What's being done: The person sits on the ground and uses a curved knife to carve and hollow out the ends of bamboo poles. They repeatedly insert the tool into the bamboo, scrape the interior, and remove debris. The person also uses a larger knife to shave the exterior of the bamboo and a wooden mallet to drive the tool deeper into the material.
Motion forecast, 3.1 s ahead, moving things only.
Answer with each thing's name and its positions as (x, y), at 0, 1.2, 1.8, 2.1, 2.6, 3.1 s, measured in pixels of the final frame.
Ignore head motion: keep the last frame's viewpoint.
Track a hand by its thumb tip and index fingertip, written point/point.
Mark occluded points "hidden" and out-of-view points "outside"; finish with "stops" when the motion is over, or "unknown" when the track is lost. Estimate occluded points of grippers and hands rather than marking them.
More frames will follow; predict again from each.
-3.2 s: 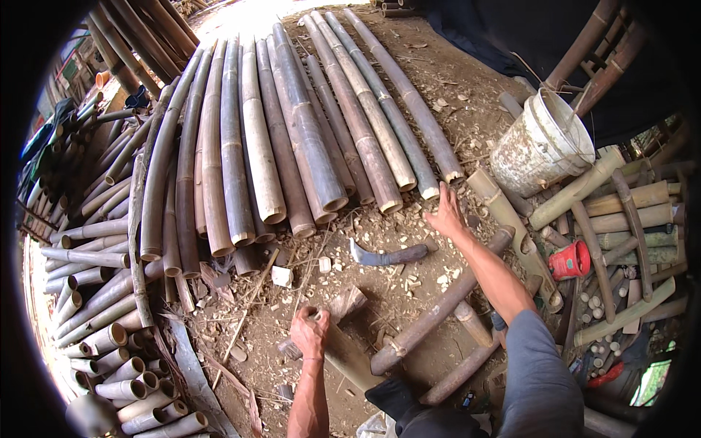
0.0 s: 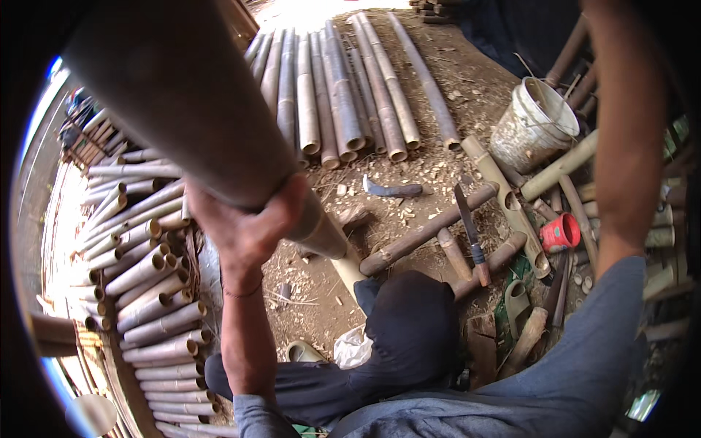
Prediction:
long grey-brown bamboo pole: (225, 137) hidden hidden hidden hidden (221, 203)
large straight knife with wooden handle: (471, 232) (320, 228) (317, 226) (346, 222) (391, 208) (361, 215)
right hand: outside (348, 236)/(337, 223) (352, 232)/(344, 219) (364, 228)/(367, 220) (407, 218)/(410, 207) (381, 296)/(396, 254)

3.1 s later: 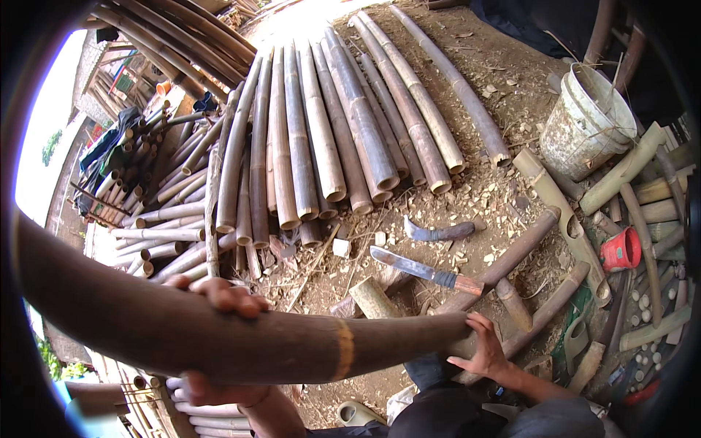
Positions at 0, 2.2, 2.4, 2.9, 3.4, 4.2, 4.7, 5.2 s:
large straight knife with wooden handle: (427, 272) (342, 292) (285, 301) (279, 313) (317, 301) (343, 325) (346, 325) (348, 323)
frayed wooden club mallet: (587, 368) (587, 368) (587, 368) (592, 351) (596, 327) (454, 250) (373, 279) (358, 219)
left hand: (193, 390)/(180, 275) (348, 304)/(355, 307) (301, 303)/(312, 304) (295, 322)/(297, 328) (316, 324)/(307, 324) (343, 333)/(324, 342) (344, 332)/(330, 336) (344, 332)/(331, 336)
right hand: (451, 363)/(469, 320) (520, 356)/(538, 332) (540, 376)/(555, 360) (580, 378)/(592, 372) (571, 364)/(586, 343) (460, 327)/(456, 273) (413, 309)/(397, 259) (389, 263)/(374, 212)

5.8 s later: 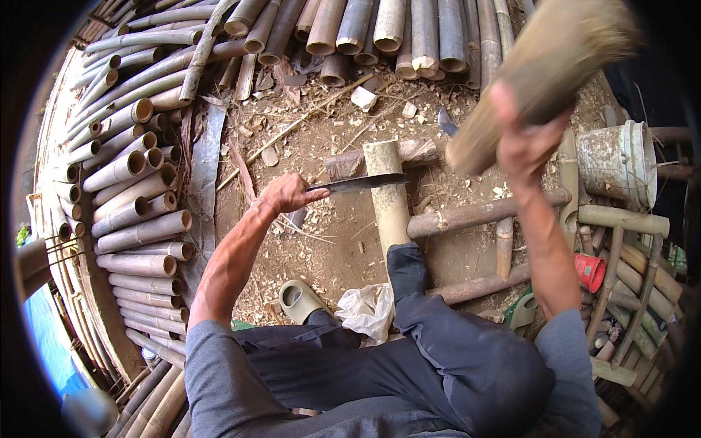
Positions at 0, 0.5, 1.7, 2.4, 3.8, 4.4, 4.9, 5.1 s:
large straight knife with wooden handle: (332, 186) (329, 192) (336, 241) (330, 240) (332, 226) (333, 221) stops
frayed wooden club mallet: (542, 82) (385, 183) (468, 174) (406, 207) (416, 259) (426, 228) (392, 294) (430, 224)
left hand: (326, 197)/(292, 206) (326, 198)/(289, 207) (316, 252)/(308, 248) (312, 250)/(305, 246) (309, 229)/(301, 228) stops
right hand: (437, 167)/(450, 106) (422, 208)/(423, 155) (474, 229)/(489, 165) (450, 254)/(458, 192) (456, 263)/(444, 223) (451, 246)/(433, 216) (438, 281)/(424, 244) (456, 244)/(445, 210)

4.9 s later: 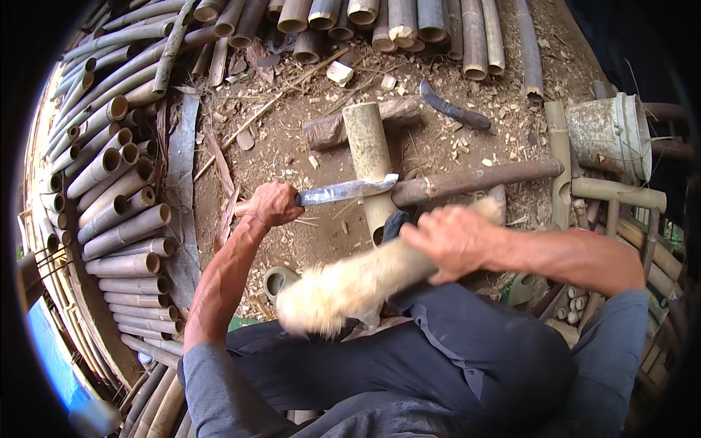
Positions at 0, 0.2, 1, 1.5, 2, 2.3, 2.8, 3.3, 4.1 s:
large straight knife with wooden handle: (320, 195) (322, 192) (320, 190) (327, 213) (318, 147) (313, 148) stops
frayed wooden club mallet: (383, 272) (424, 192) (421, 202) (485, 163) (512, 103) (495, 82) (505, 39) (476, 54) (494, 103)
left hand: (296, 206)/(285, 207) (299, 204)/(287, 204) (298, 200)/(288, 200) (309, 223)/(293, 209) (305, 153)/(269, 163) (300, 156)/(264, 166) (303, 158)/(270, 168) (306, 163)/(269, 172) (301, 170)/(281, 180)
right hand: (435, 259)/(419, 217) (453, 218)/(440, 182) (465, 217)/(456, 174) (497, 235)/(510, 185) (515, 180)/(512, 129) (486, 137)/(495, 76) (457, 67)/(494, 21) (454, 95)/(489, 51) (484, 153)/(491, 116)

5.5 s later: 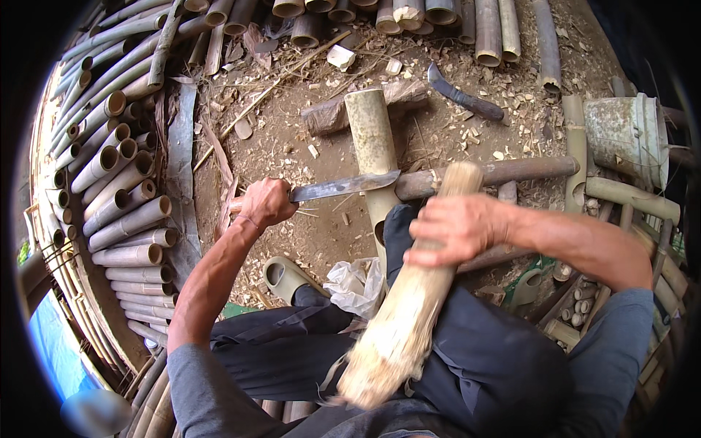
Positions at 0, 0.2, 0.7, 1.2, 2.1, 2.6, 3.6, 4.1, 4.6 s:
large straight knife with wooden handle: (318, 191) (311, 193) (321, 182) (314, 183) (329, 200) (308, 159) (310, 144) (308, 150) (310, 205)
frayed wooden club mallet: (411, 296) (398, 231) (407, 299) (416, 192) (408, 274) (506, 160) (468, 64) (373, 137) (481, 70)
left hand: (290, 203)/(280, 202) (288, 202)/(279, 201) (288, 193)/(281, 193) (288, 193)/(280, 191) (316, 219)/(296, 208) (290, 169)/(268, 169) (294, 154)/(258, 165) (296, 159)/(262, 169) (287, 212)/(276, 199)
right hand: (431, 251)/(402, 245) (447, 241)/(417, 198) (434, 243)/(405, 224) (450, 198)/(427, 167) (457, 275)/(447, 223) (505, 238)/(508, 184) (427, 122)/(457, 65) (406, 158)/(414, 92) (462, 105)/(487, 52)

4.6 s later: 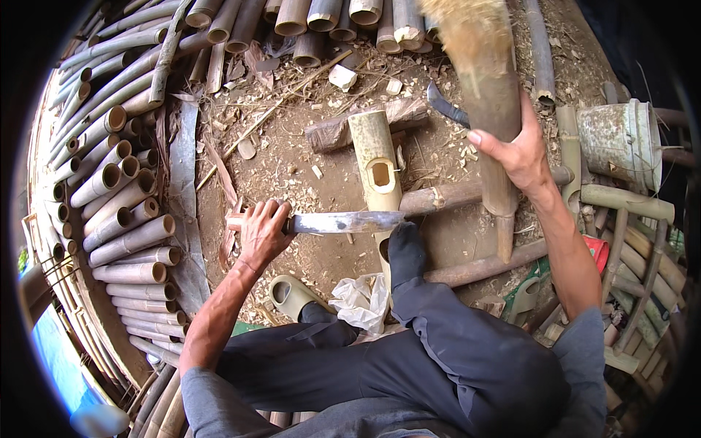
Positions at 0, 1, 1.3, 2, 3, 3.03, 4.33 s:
large straight knife with wooden handle: (320, 223) (320, 199) (322, 197) (325, 170) (325, 207) (323, 208) (236, 165)
frayed wooden club mallet: (491, 99) (417, 196) (413, 253) (442, 124) (387, 122) (371, 149) (530, 261)
left hand: (297, 230)/(286, 218) (292, 209)/(288, 205) (295, 207)/(290, 202) (308, 179)/(277, 195) (302, 224)/(294, 212) (299, 222)/(291, 211) (241, 195)/(222, 184)
right hand: (474, 134)/(496, 78) (442, 204)/(414, 188) (441, 223)/(417, 210) (445, 196)/(458, 126) (432, 181)/(434, 113) (430, 195)/(422, 131) (522, 258)/(534, 262)

